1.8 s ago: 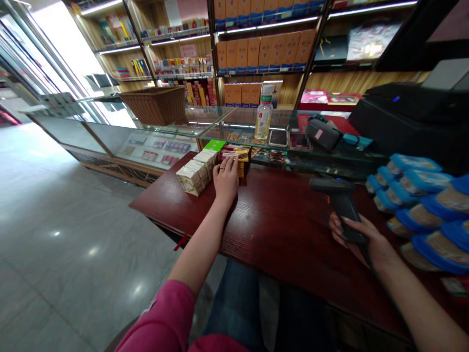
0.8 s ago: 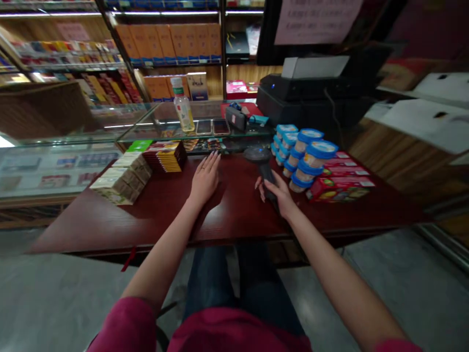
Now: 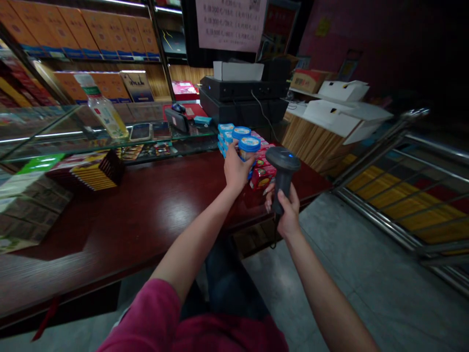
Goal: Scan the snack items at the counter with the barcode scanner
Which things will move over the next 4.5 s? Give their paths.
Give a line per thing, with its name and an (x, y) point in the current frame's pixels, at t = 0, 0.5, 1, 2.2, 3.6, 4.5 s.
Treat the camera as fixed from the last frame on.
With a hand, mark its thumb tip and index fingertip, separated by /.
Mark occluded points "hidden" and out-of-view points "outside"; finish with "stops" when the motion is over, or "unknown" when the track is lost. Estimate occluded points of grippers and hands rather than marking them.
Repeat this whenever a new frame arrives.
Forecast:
black barcode scanner: (283, 172) (235, 167) (161, 170) (165, 174) (162, 178) (255, 174)
round blue-lidded snack cup: (248, 149) (194, 147) (137, 170) (125, 188) (72, 196) (67, 197)
left hand: (255, 155)/(239, 139) (193, 150)/(194, 148) (136, 165)/(140, 169) (139, 193)/(118, 181) (71, 204)/(77, 190) (234, 172)/(237, 156)
right hand: (276, 190)/(276, 185) (234, 184)/(233, 180) (168, 177)/(171, 180) (167, 184)/(170, 184) (166, 188)/(169, 189) (246, 193)/(251, 185)

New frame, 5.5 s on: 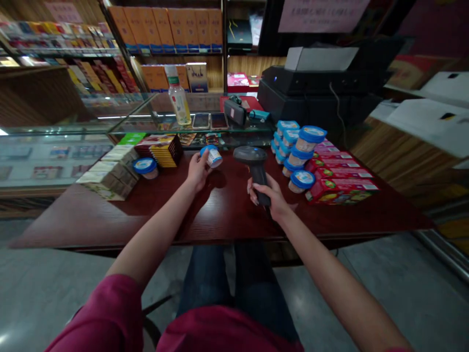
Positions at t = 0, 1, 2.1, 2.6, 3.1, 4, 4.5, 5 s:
black barcode scanner: (255, 166) (211, 163) (209, 165) (209, 165) (220, 158) (333, 192) (241, 166) (214, 161)
round blue-lidded snack cup: (211, 156) (192, 160) (139, 157) stops
round blue-lidded snack cup: (300, 182) (300, 182) (300, 182) (300, 182) (300, 182) (295, 178) (206, 158) (190, 151)
left hand: (209, 149)/(208, 153) (191, 157)/(190, 152) (149, 158)/(136, 152) (139, 165)/(134, 150) (170, 160)/(167, 145) (294, 186)/(286, 170) (204, 153)/(206, 155) (189, 148)/(192, 152)
right hand: (253, 184)/(253, 181) (208, 177)/(212, 175) (207, 178)/(212, 179) (208, 178)/(212, 179) (218, 173)/(222, 172) (327, 207)/(317, 202) (240, 179)/(239, 177) (213, 174)/(216, 170)

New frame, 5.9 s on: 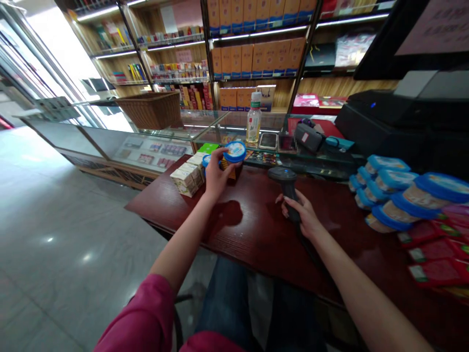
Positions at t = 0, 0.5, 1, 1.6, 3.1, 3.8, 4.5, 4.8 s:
black barcode scanner: (287, 184) (288, 184) (291, 186) outside (286, 192) (289, 193) (289, 197) (288, 198)
round blue-lidded snack cup: (234, 154) (209, 151) stops
round blue-lidded snack cup: (435, 192) (435, 192) (435, 192) (435, 192) (251, 175) (250, 177) (209, 192) (207, 190)
left hand: (236, 163)/(227, 151) (209, 158)/(202, 145) (208, 158)/(203, 141) (373, 189)/(389, 164) (252, 172)/(250, 171) (252, 178)/(246, 167) (208, 199)/(207, 187) (206, 200)/(213, 190)
right hand: (284, 196)/(284, 195) (283, 196)/(284, 196) (286, 197)/(288, 195) (439, 263)/(434, 254) (285, 206)/(282, 202) stops

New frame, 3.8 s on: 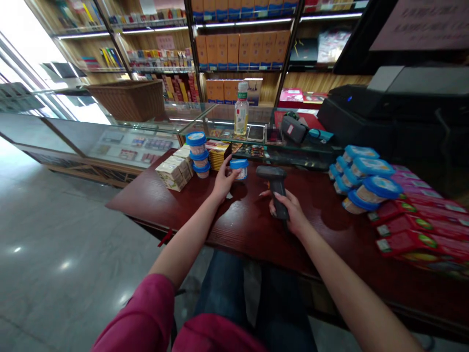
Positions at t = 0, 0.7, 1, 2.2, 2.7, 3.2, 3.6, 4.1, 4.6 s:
black barcode scanner: (276, 182) (276, 186) (275, 187) (426, 225) (364, 205) (318, 190) (285, 188) (289, 186) (265, 187)
round blue-lidded snack cup: (239, 169) (197, 185) (195, 184) (193, 180) stops
round blue-lidded snack cup: (377, 190) (377, 190) (377, 190) (377, 190) (379, 187) (267, 175) (250, 170) (251, 172) (223, 174)
left hand: (240, 170)/(235, 159) (197, 192)/(196, 180) (194, 193)/(201, 183) (320, 193)/(332, 176) (379, 199)/(379, 173) (271, 172)/(266, 169) (252, 168)/(249, 163) (252, 170)/(248, 162) (222, 177)/(214, 167)
right hand: (274, 193)/(271, 190) (273, 196)/(271, 193) (272, 196)/(270, 193) (372, 233)/(390, 223) unknown

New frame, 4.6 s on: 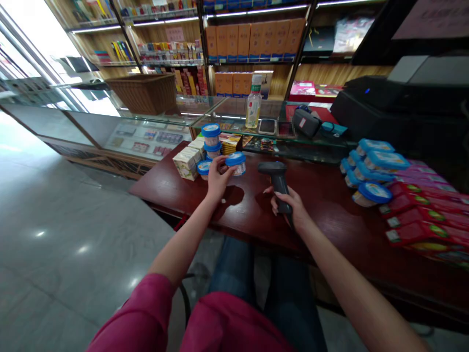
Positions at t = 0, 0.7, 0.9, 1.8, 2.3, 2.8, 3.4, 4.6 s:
black barcode scanner: (277, 177) (264, 179) (264, 179) (423, 195) (433, 200) (339, 181) (290, 166) (282, 172)
round blue-lidded snack cup: (236, 164) (203, 159) stops
round blue-lidded snack cup: (372, 195) (372, 195) (372, 195) (372, 195) (369, 193) (281, 168) (258, 154) (197, 141)
left hand: (235, 167)/(227, 158) (204, 163)/(199, 154) (206, 163)/(200, 154) (321, 194)/(329, 178) (367, 203)/(360, 188) (285, 174)/(280, 166) (255, 152)/(259, 156) (205, 146)/(189, 131)
right hand: (275, 193)/(272, 190) (261, 194)/(260, 191) (262, 194)/(262, 190) (382, 204)/(397, 199) (394, 207)/(404, 203) (333, 196)/(327, 192) (288, 181)/(282, 179) (280, 186)/(274, 184)

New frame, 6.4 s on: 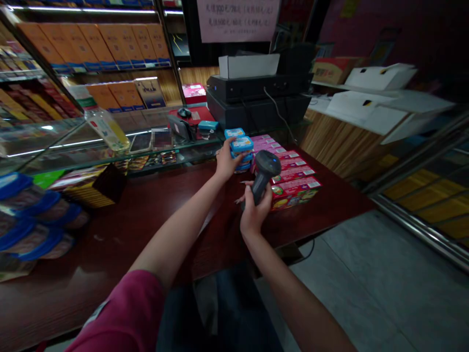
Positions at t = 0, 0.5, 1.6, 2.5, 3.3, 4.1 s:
black barcode scanner: (265, 170) (234, 172) (171, 184) (176, 182) (176, 186) (179, 185)
rectangular light-blue snack tub: (241, 146) (188, 164) (145, 181) (145, 190) (98, 223) (90, 217)
left hand: (243, 155)/(236, 139) (183, 165)/(182, 163) (130, 177)/(151, 175) (157, 199)/(143, 181) (117, 225)/(120, 213) (100, 222)/(104, 207)
right hand: (248, 186)/(256, 178) (225, 191)/(230, 187) (171, 201)/(174, 201) (175, 199)/(180, 197) (176, 201)/(179, 198) (180, 198)/(182, 196)

